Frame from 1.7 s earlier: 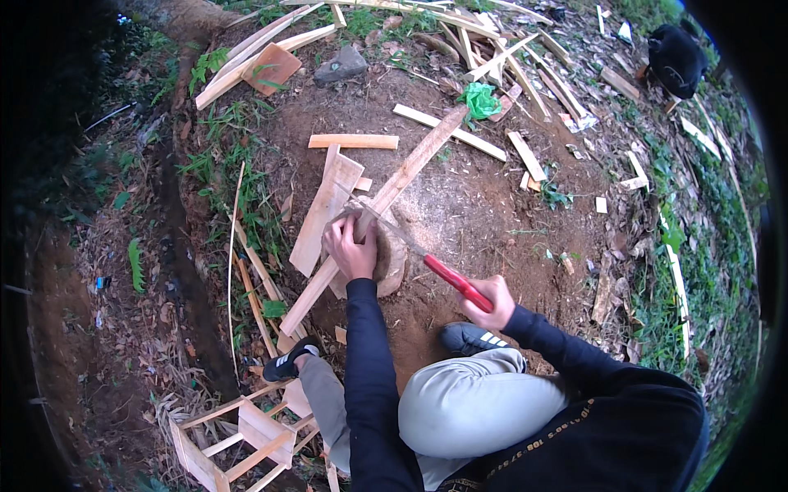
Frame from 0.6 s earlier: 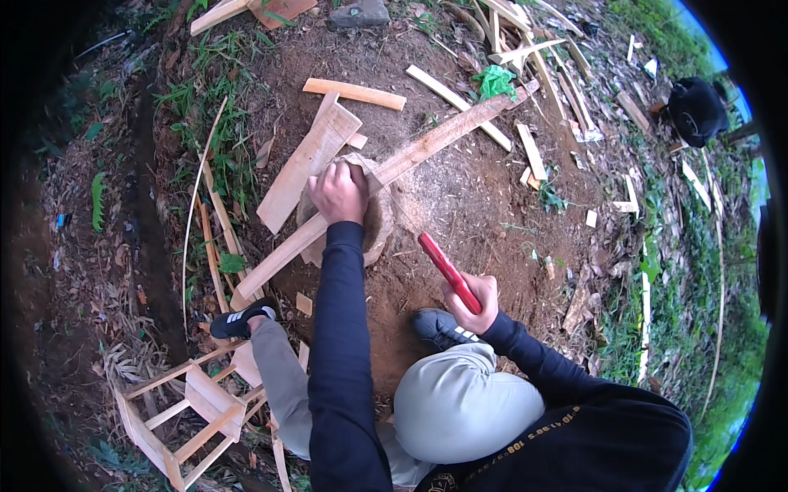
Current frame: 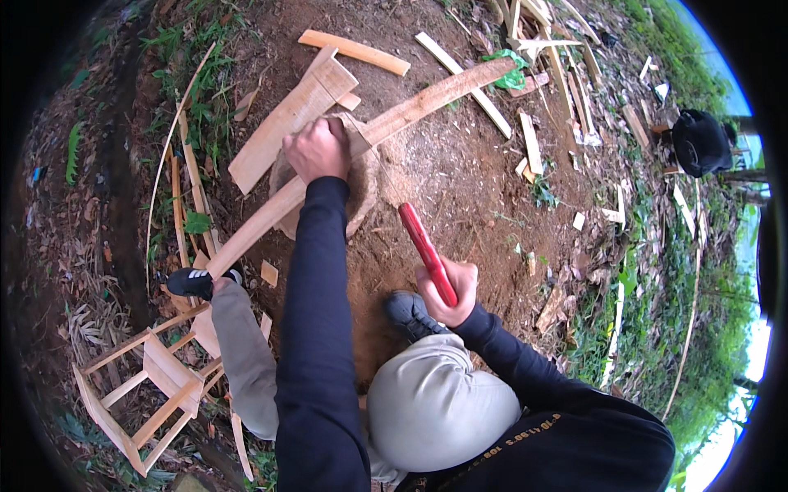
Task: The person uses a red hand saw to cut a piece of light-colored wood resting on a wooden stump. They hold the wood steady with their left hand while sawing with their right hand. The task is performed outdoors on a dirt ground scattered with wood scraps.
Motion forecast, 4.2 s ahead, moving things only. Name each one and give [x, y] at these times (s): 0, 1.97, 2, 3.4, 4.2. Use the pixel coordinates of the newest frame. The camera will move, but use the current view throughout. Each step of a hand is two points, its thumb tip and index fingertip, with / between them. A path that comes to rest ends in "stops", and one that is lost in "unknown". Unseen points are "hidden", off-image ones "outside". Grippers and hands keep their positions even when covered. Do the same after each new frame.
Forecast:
red-handled hand saw: [406, 212] [406, 193] [406, 192] [405, 186] [427, 208]
long narrow light wood plank: [362, 138] [369, 147] [368, 148] [372, 155] [369, 155]
left hand: [333, 120]/[329, 132] [341, 133]/[337, 142] [339, 132]/[336, 141] [355, 137]/[348, 142] [353, 134]/[347, 141]
right hand: [428, 273]/[428, 273] [424, 249]/[423, 252] [425, 248]/[425, 252] [420, 238]/[420, 243] [437, 257]/[433, 254]

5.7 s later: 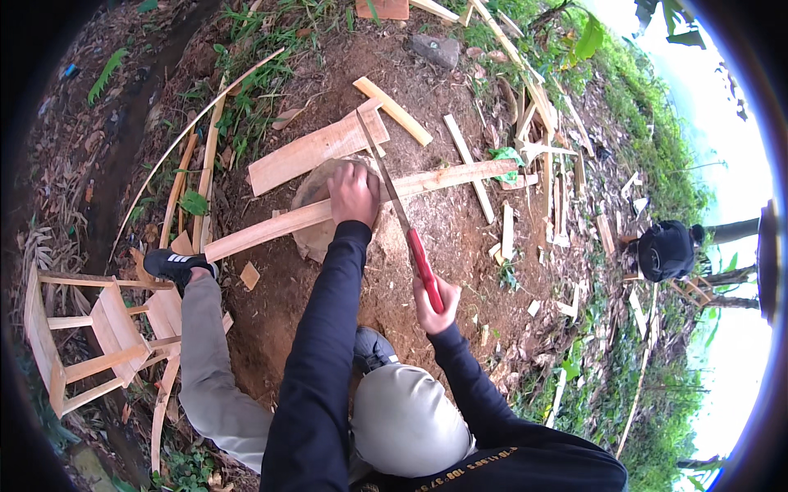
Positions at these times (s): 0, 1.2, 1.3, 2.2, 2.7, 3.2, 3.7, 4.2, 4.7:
red-handled hand saw: [412, 236] [421, 251] [411, 220] [420, 243] [410, 227] [420, 248] [411, 245] [410, 242] [406, 239]
left hand: [371, 175]/[362, 173] [368, 162]/[364, 169] [371, 165]/[366, 169] [372, 162]/[366, 172] [370, 160]/[363, 170] [370, 160]/[364, 171] [365, 161]/[358, 172] stops
right hand: [417, 286]/[421, 297] [416, 287]/[412, 289] [411, 269]/[409, 275] [416, 284]/[413, 286] [412, 279]/[409, 279] [418, 296]/[415, 298] [416, 293]/[414, 298] [417, 289]/[417, 293] [415, 285]/[413, 290]

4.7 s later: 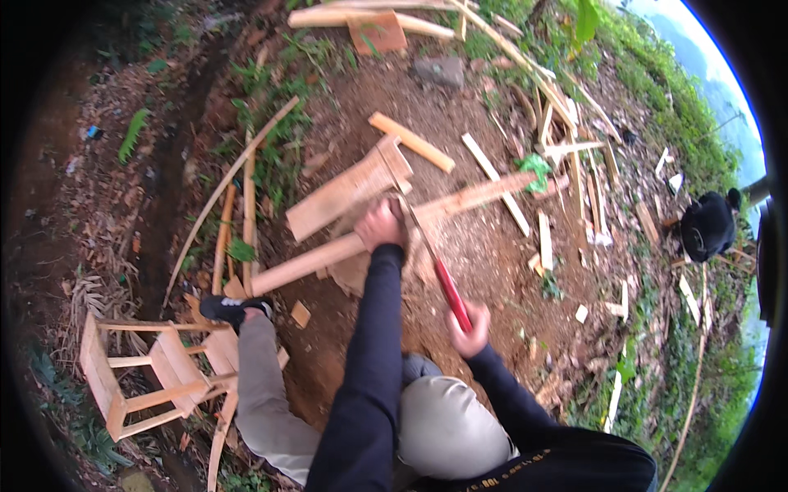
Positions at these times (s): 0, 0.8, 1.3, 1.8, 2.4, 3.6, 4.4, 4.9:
red-handled hand saw: [440, 267] [439, 256] [435, 259] [439, 248] [441, 272] [439, 255] [446, 269] [436, 255]
right hand: [452, 310]/[451, 315] [446, 296]/[449, 306] [449, 305]/[446, 312] [445, 293]/[447, 303] [449, 307]/[447, 313] [448, 300]/[447, 305] stops

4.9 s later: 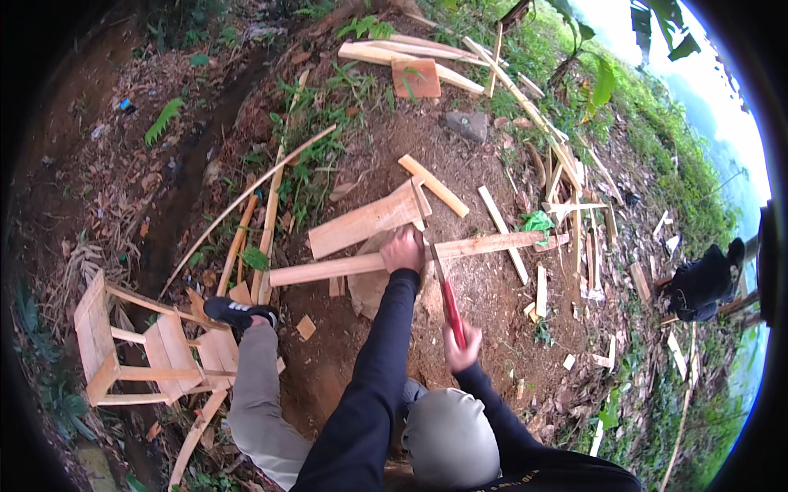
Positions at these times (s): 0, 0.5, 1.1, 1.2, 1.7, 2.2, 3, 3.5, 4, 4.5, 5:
red-handled hand saw: [446, 288] [451, 302] [446, 306] [447, 268] [440, 297] [439, 280] [442, 293] stops
left hand: [413, 230]/[410, 237] [408, 228]/[403, 236] [408, 228]/[403, 236] [416, 226]/[409, 235] [408, 226]/[402, 235] [412, 231]/[404, 240] [411, 227]/[405, 237] [407, 223]/[400, 233] [415, 230]/[410, 237] [418, 259]/[413, 243] [417, 262]/[412, 245]
right hand: [447, 331]/[447, 338] [448, 342]/[448, 347] [447, 335]/[445, 341] [446, 309]/[446, 318] [443, 323]/[440, 325] [445, 326]/[444, 333] stops

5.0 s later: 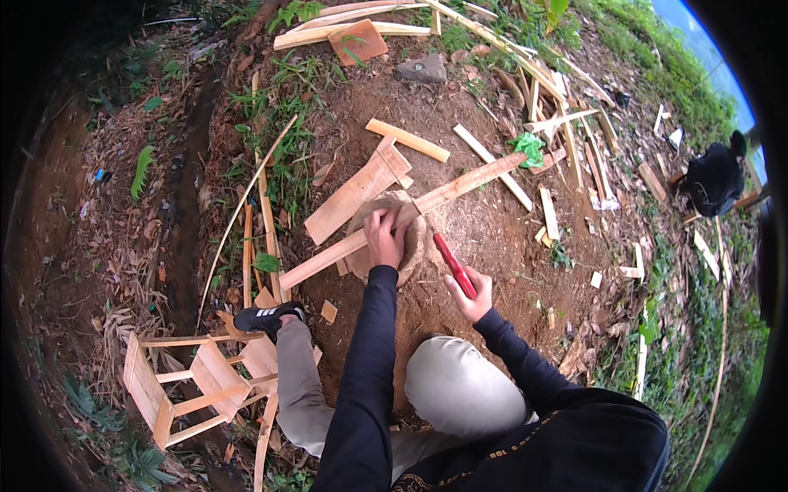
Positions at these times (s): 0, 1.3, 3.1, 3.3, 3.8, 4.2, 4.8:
red-handled hand saw: [438, 240] [449, 232] [495, 227] [496, 222] [459, 245] [453, 243] [455, 253]
left hand: [408, 221]/[398, 206] [416, 227]/[406, 213] [400, 202]/[392, 206] [398, 201]/[391, 203] [413, 222]/[401, 210] stops
right hand: [448, 278]/[453, 282] [464, 265]/[462, 277] [497, 270]/[492, 277] [498, 267]/[495, 272] [467, 281]/[472, 290] [464, 280]/[469, 290] [463, 288]/[465, 298]

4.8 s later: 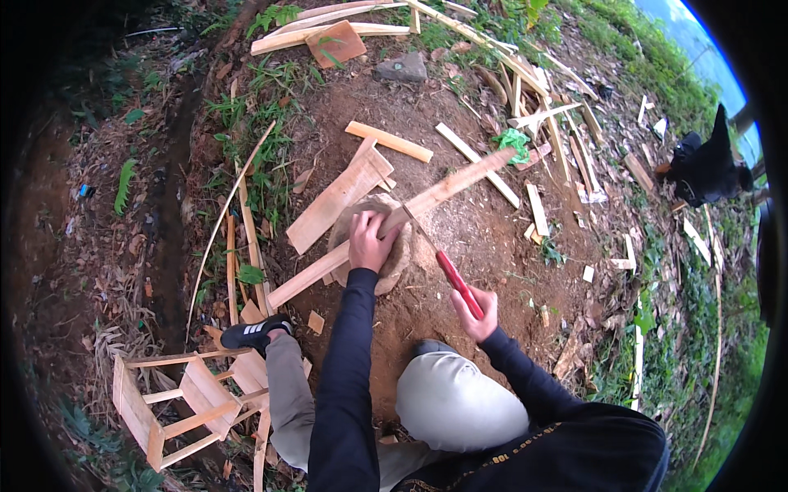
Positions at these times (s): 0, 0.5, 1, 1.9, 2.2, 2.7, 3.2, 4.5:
red-handled hand saw: [442, 257] [453, 265] [453, 271] [431, 242] [433, 235] [422, 229] [440, 235] [457, 265]
right hand: [453, 293]/[455, 304] [469, 300]/[474, 312] [465, 306]/[466, 313] [449, 284]/[450, 287] [442, 280]/[449, 287] [440, 270]/[445, 277] [463, 272]/[465, 276] [473, 304]/[477, 311]

